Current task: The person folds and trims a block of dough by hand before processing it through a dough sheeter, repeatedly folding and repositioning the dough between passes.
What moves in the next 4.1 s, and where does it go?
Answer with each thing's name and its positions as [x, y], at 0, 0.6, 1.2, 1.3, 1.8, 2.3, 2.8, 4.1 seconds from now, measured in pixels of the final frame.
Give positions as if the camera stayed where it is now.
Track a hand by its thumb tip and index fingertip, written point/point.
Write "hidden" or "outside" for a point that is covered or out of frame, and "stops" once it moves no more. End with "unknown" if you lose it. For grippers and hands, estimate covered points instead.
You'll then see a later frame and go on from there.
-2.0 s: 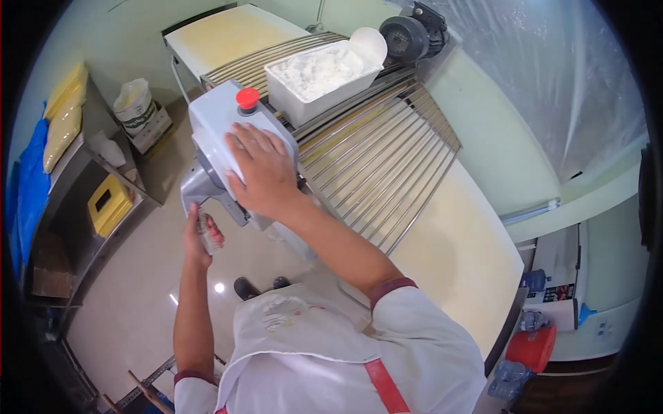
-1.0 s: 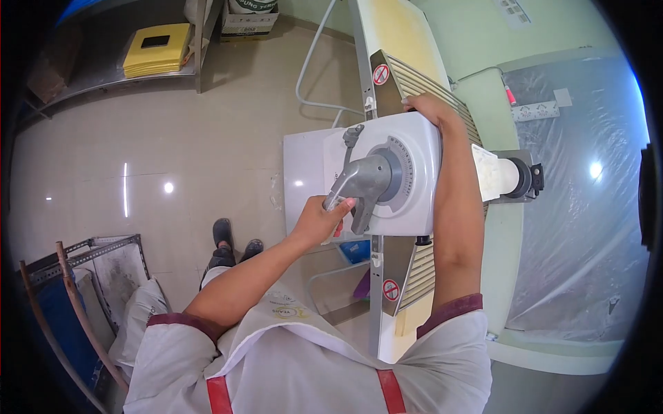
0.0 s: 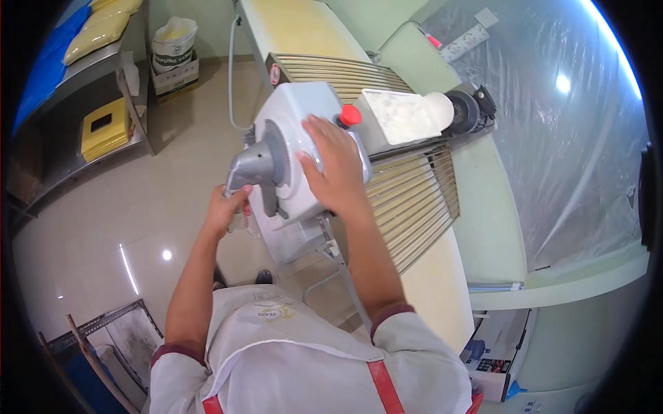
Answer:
left hand: [249, 186]/[246, 197] [245, 192]/[246, 202] [247, 192]/[246, 186] [248, 193]/[246, 187] [252, 182]/[246, 185] [253, 181]/[246, 184] [250, 192]/[244, 196] [241, 179]/[234, 168]
right hand: [306, 154]/[312, 124] [359, 181]/[357, 173] [373, 179]/[364, 170] [373, 179]/[366, 171] [313, 162]/[329, 131] [304, 134]/[312, 106] [273, 85]/[287, 87] [370, 227]/[388, 205]

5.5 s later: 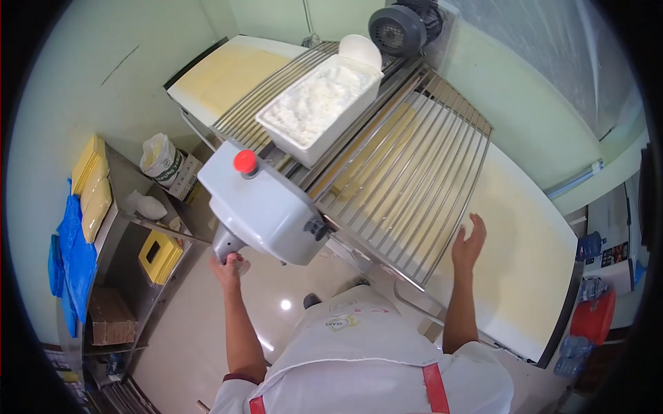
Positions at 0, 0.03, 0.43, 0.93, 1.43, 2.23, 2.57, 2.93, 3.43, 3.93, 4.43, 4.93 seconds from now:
gray sheeter adjustment lever: [226, 243] [225, 242] [230, 240] [237, 240] [235, 240] [240, 239] [239, 241] [238, 240] [233, 240] [228, 245] stops
right hand: [457, 229]/[466, 214] [452, 228]/[462, 212] [328, 197]/[321, 197] [328, 195]/[313, 194] [314, 196]/[312, 185] [269, 201]/[271, 168] [305, 196]/[309, 179] [294, 197]/[304, 176] [217, 218]/[209, 193] [204, 194]/[208, 183] [203, 181]/[208, 176] [204, 167]/[210, 159]

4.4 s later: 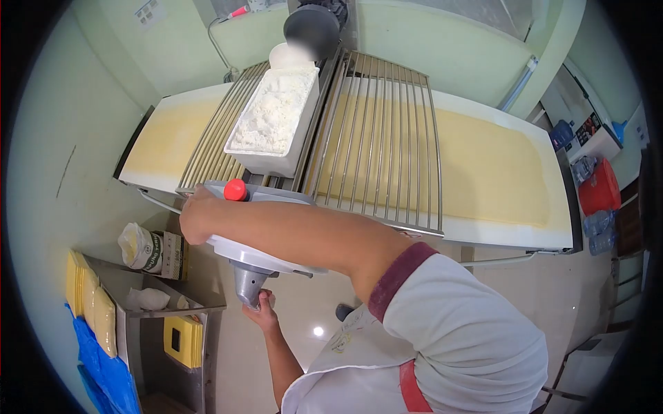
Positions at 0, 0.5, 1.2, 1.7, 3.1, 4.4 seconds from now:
yellow dough sheet: [440, 166] [440, 166] [440, 166] [440, 166] [440, 166] [389, 164]
gray sheeter adjustment lever: [249, 286] [250, 283] [258, 275] [257, 274] [252, 286] [252, 286]
left hand: [262, 291]/[264, 293] [263, 295]/[265, 294] [267, 292]/[264, 295] [265, 293]/[256, 291] [208, 179]/[204, 184] [201, 183]/[201, 189]
right hand: [199, 234]/[200, 228] [193, 221]/[194, 213] [188, 225]/[201, 212] [167, 202]/[167, 191] [557, 131]/[555, 124] [444, 148]/[437, 131]

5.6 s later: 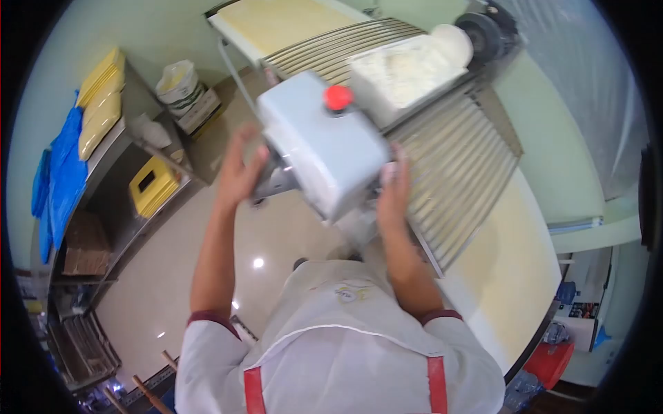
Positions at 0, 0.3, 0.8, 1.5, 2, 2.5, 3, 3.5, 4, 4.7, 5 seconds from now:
yellow dough sheet: [326, 57] [326, 57] [326, 57] [326, 57] [326, 57] [326, 57] [493, 229] [529, 206] [488, 213] [487, 225] [489, 246]
left hand: [265, 150]/[252, 126] [273, 203]/[267, 197] [270, 199]/[261, 195] [265, 199]/[255, 185] [487, 212]/[497, 194] [501, 210]/[506, 202] [537, 247]/[528, 240] [553, 134]/[544, 144] [484, 102]/[485, 98] [316, 101]/[315, 86] [340, 108]/[326, 84]
right hand: [381, 164]/[386, 145] [402, 158]/[391, 144] [405, 157]/[394, 148] [411, 191]/[428, 165] [498, 295]/[509, 293] [485, 283]/[505, 277] [495, 290]/[498, 285] [508, 226]/[511, 214] [479, 207]/[497, 197] [486, 248]/[501, 236] [504, 300]/[516, 299]

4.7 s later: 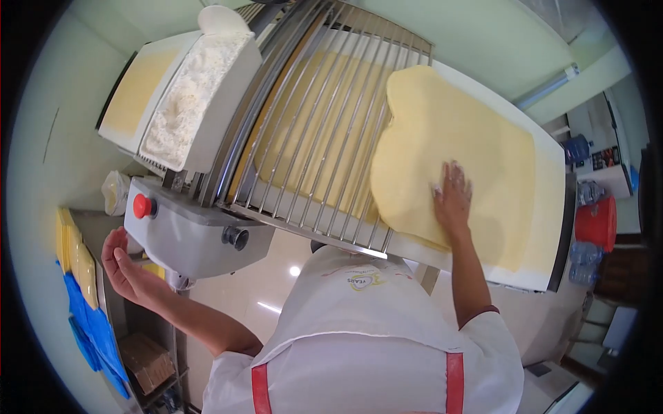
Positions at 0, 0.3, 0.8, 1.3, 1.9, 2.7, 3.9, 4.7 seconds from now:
yellow dough sheet: [425, 160] [451, 172] [494, 198] [542, 222] [523, 218] [512, 196] [489, 174] [490, 180]
left hand: [115, 251]/[112, 234] [143, 219]/[130, 202] [305, 172]/[282, 140] [502, 176]/[491, 164] [505, 177]/[500, 179] [502, 149]/[499, 147] [420, 210]/[413, 208] [455, 237]/[450, 235]
right hand: [437, 188]/[450, 164] [498, 226]/[513, 217] [542, 262]/[550, 274] [544, 268]/[548, 266] [525, 259]/[530, 255] [544, 222]/[543, 215] [446, 100]/[440, 97] [480, 113]/[470, 109]

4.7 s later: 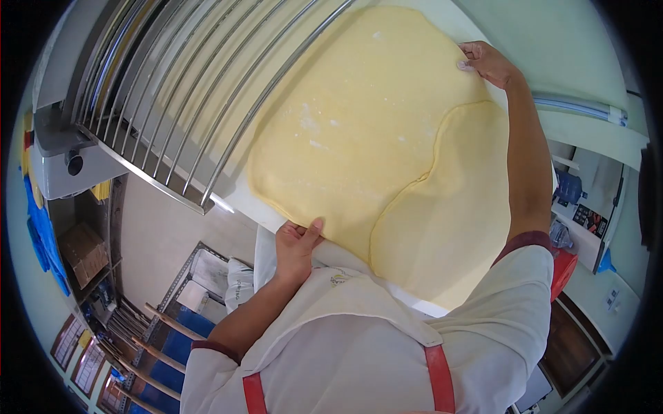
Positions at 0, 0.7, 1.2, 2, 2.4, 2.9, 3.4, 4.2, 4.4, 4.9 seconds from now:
yellow dough sheet: [409, 166] [452, 187] [480, 221] [482, 231] [497, 249] [482, 223] [465, 212] [459, 210] [455, 205] [452, 205]
left hand: [319, 220]/[318, 212] [334, 230]/[338, 210] [391, 188]/[412, 162] [528, 162]/[521, 142] [539, 200]/[534, 192] [532, 176]/[523, 167] [498, 88]/[503, 77] [402, 163]/[408, 121] [406, 168]/[417, 131] [407, 188]/[420, 151]
right hand: [456, 64]/[446, 54] [474, 59]/[463, 44] [493, 265]/[505, 265] [456, 310]/[461, 307] [458, 306]/[464, 304] [445, 305]/[452, 303] [436, 299]/[436, 290] [470, 158]/[471, 146] [466, 159]/[468, 148] [468, 154]/[471, 143]

